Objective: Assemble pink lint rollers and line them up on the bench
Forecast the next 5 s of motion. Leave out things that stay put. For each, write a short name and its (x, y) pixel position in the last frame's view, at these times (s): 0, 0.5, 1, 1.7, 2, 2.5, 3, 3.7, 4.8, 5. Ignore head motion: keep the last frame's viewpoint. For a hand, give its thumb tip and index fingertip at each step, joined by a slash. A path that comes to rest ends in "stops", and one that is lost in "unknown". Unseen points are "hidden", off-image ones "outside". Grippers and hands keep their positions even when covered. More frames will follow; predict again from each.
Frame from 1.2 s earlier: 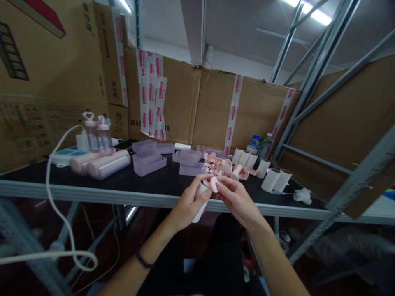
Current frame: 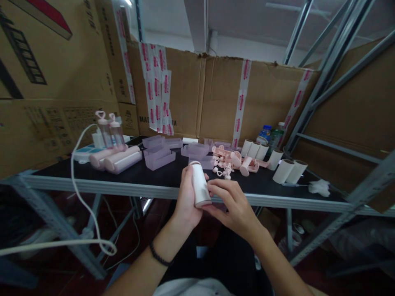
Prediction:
white lint roll: (200, 184) (207, 189) (217, 196) (219, 193) (212, 188) (203, 186) (205, 187) (210, 193) (219, 195) (223, 198)
pink round end cap: (203, 204) (208, 210) (215, 219) (216, 215) (209, 208) (205, 202) (206, 203) (214, 212) hidden hidden
pink roller frame: hidden hidden hidden hidden (257, 161) (249, 165) (267, 145) (231, 200) (233, 200) (240, 202)
left hand: (193, 167)/(199, 169) (204, 170)/(211, 172) (218, 174)/(225, 181) (222, 175)/(224, 172) (213, 173)/(214, 172) (203, 172)/(202, 171) (201, 173)/(203, 173) (207, 178)/(206, 177) (217, 179)/(216, 178) (231, 182)/(220, 177)
right hand: (206, 207)/(205, 187) (206, 213)/(212, 173) (213, 226)/(226, 164) (213, 219)/(233, 159) (216, 210)/(227, 160) (242, 151)/(246, 156) (267, 134)/(264, 140) (225, 180)/(219, 185) (231, 177)/(225, 185) (236, 173)/(233, 187)

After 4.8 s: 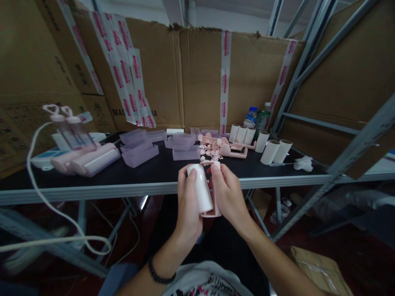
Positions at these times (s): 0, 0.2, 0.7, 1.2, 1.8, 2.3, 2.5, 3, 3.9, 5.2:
white lint roll: (202, 188) (205, 191) (210, 195) (213, 195) (209, 196) (210, 196) (198, 184) (170, 176) (167, 175) (167, 184)
pink roller frame: (215, 192) (221, 194) (232, 201) (231, 199) (224, 198) (224, 198) (211, 184) (177, 171) (174, 169) (181, 180)
translucent handle tube: hidden hidden hidden hidden hidden hidden hidden (206, 132) (213, 115) (208, 175)
left hand: (198, 172)/(198, 170) (211, 173)/(201, 168) (222, 177)/(211, 166) (225, 180)/(206, 160) (224, 186)/(213, 177) (222, 181)/(214, 174) (200, 164)/(204, 161) (170, 159)/(177, 158) (172, 158)/(175, 158) (190, 168)/(179, 156)
right hand: (213, 167)/(209, 176) (217, 163)/(215, 177) (228, 162)/(223, 176) (229, 161)/(223, 176) (224, 164)/(213, 164) (228, 167)/(215, 170) (226, 160)/(217, 151) (207, 131)/(208, 129) (216, 115)/(218, 113) (222, 174)/(218, 171)

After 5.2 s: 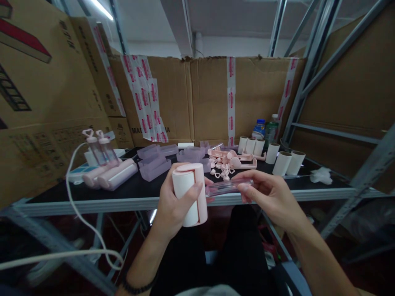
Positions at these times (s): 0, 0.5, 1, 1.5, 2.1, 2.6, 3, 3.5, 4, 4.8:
white lint roll: (186, 197) (193, 194) (199, 225) (181, 194) (177, 201) (170, 186) (166, 175) (163, 163) (148, 173) (125, 175)
pink roller frame: (201, 194) (207, 192) (207, 220) (186, 188) (184, 191) (173, 180) (165, 170) (157, 159) (143, 168) (117, 174)
translucent handle tube: (222, 188) (225, 186) (206, 179) (217, 188) (219, 190) (197, 168) (173, 156) (148, 143) (136, 151) (129, 152)
pink heart-loop cap: hidden hidden (229, 163) (237, 163) (230, 185) (205, 161) (176, 145) (147, 129) (134, 138) (125, 138)
left hand: (207, 182)/(195, 171) (204, 176)/(200, 170) (215, 187)/(214, 184) (219, 193)/(216, 192) (221, 196)/(217, 197) (200, 176)/(199, 175) unknown
right hand: (236, 188)/(232, 184) (239, 180)/(238, 181) (233, 173)/(228, 165) (239, 167)/(240, 171) (233, 175)/(236, 181) (236, 171)/(233, 167) (242, 167)/(235, 164) (235, 169)/(230, 167) (233, 170)/(228, 169) (237, 170)/(229, 167)

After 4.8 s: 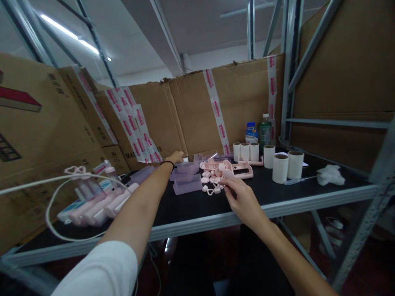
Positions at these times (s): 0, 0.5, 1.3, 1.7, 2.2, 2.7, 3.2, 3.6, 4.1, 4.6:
white lint roll: (185, 160) (178, 163) (160, 133) (142, 164) (178, 210) (176, 212) (182, 210) (177, 228) (158, 214) (156, 218)
pink round end cap: hidden hidden hidden hidden hidden (202, 181) (174, 200) (179, 207) (155, 193) (151, 198)
left hand: (189, 160)/(187, 157) (182, 158)/(180, 155) (166, 136)/(163, 134) (150, 163)/(148, 157) (187, 204)/(184, 203) (184, 205)/(183, 205) (190, 213)/(182, 195) (189, 225)/(186, 201) (158, 201)/(159, 192) (150, 208)/(154, 198)
right hand: (226, 188)/(217, 185) (205, 184)/(204, 180) (202, 183)/(203, 179) (203, 178)/(202, 177) (210, 172)/(207, 171) (206, 191)/(203, 188) (177, 213)/(172, 202) (180, 220)/(177, 216) (204, 180)/(199, 177) (200, 176)/(201, 174)

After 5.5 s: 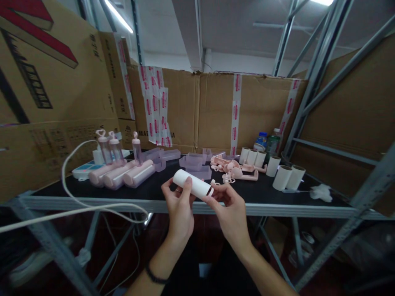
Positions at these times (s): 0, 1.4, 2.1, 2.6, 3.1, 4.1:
white lint roll: (192, 184) (220, 200) (213, 200) (198, 196) (201, 198) (207, 202)
pink round end cap: (177, 176) (217, 178) hidden hidden hidden hidden
pink round end cap: (210, 192) (222, 222) (210, 218) (196, 213) (199, 217) (210, 222)
pink roller frame: (258, 169) (258, 169) (258, 169) (250, 166) (245, 175) (226, 209)
left hand: (191, 179)/(177, 179) (225, 189)/(216, 181) (214, 189)/(215, 181) (198, 184)/(202, 182) (200, 185)/(205, 185) (205, 189)/(209, 191)
right hand: (204, 196)/(211, 191) (205, 231)/(226, 169) (209, 214)/(222, 171) (242, 157)/(246, 157) unknown

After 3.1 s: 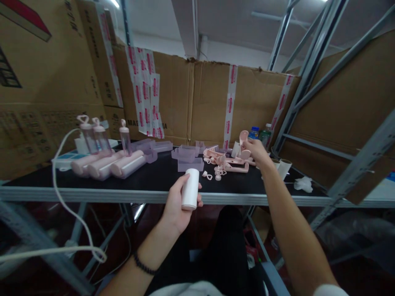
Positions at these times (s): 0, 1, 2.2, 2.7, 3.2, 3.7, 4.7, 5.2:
white lint roll: (191, 189) (197, 193) (212, 199) (212, 200) (211, 200) (211, 199) (211, 202) (212, 202)
pink round end cap: (189, 207) (199, 212) hidden hidden hidden hidden hidden hidden
pink roller frame: (235, 167) (215, 198) (228, 204) (228, 205) (225, 205) stops
left hand: (191, 176)/(195, 177) (195, 180)/(199, 182) (220, 189)/(212, 177) (220, 191)/(214, 179) (219, 192)/(214, 180) (219, 190)/(214, 178) (220, 194)/(215, 180) (221, 191)/(211, 171)

